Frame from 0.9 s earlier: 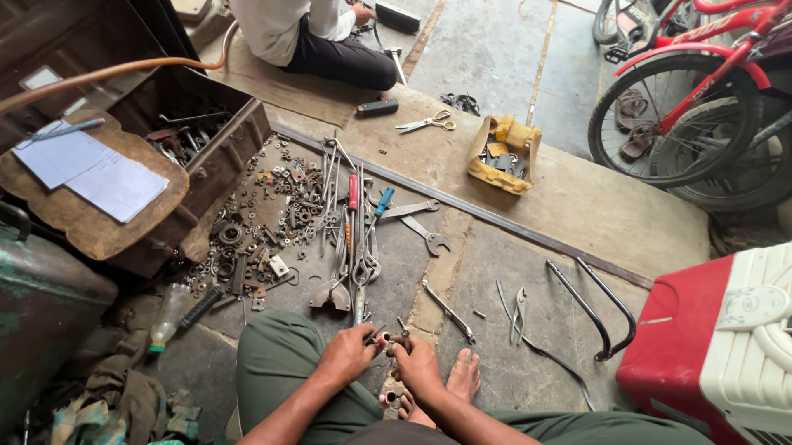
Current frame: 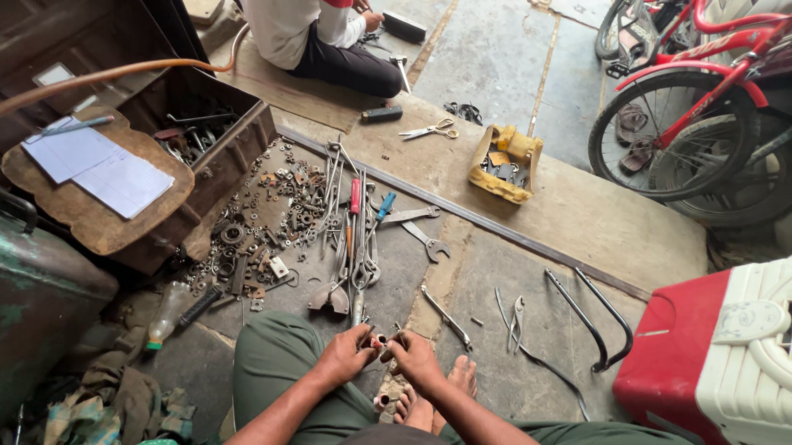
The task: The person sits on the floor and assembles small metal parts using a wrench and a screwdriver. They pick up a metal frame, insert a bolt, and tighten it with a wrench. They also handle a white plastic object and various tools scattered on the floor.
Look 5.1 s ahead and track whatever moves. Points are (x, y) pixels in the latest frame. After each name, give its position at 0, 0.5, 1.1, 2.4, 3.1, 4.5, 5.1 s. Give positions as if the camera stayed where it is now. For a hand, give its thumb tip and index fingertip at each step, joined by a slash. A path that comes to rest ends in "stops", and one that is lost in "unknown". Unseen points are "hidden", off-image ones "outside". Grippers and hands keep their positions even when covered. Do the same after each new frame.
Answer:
red and white plastic lever: (379, 341) (375, 343) (374, 345) (340, 328) (399, 327) (444, 331) (444, 331)
small metal clamp part: (397, 340) (396, 340) (390, 342) (380, 353) (418, 330) (458, 341) (457, 344)
thin metal tool: (365, 336) (364, 338) (363, 341) hidden hidden (395, 336) (394, 333)
left hand: (375, 347)/(369, 342) (376, 345)/(368, 339) (379, 351)/(379, 337) (358, 337)/(349, 327) (399, 343)/(399, 329) (436, 351)/(437, 336) (434, 353)/(436, 336)
right hand: (390, 341)/(388, 344) (393, 345)/(391, 341) (388, 343)/(377, 346) (383, 356)/(377, 345) (411, 332)/(413, 343) (448, 340)/(435, 343) (446, 339)/(434, 347)

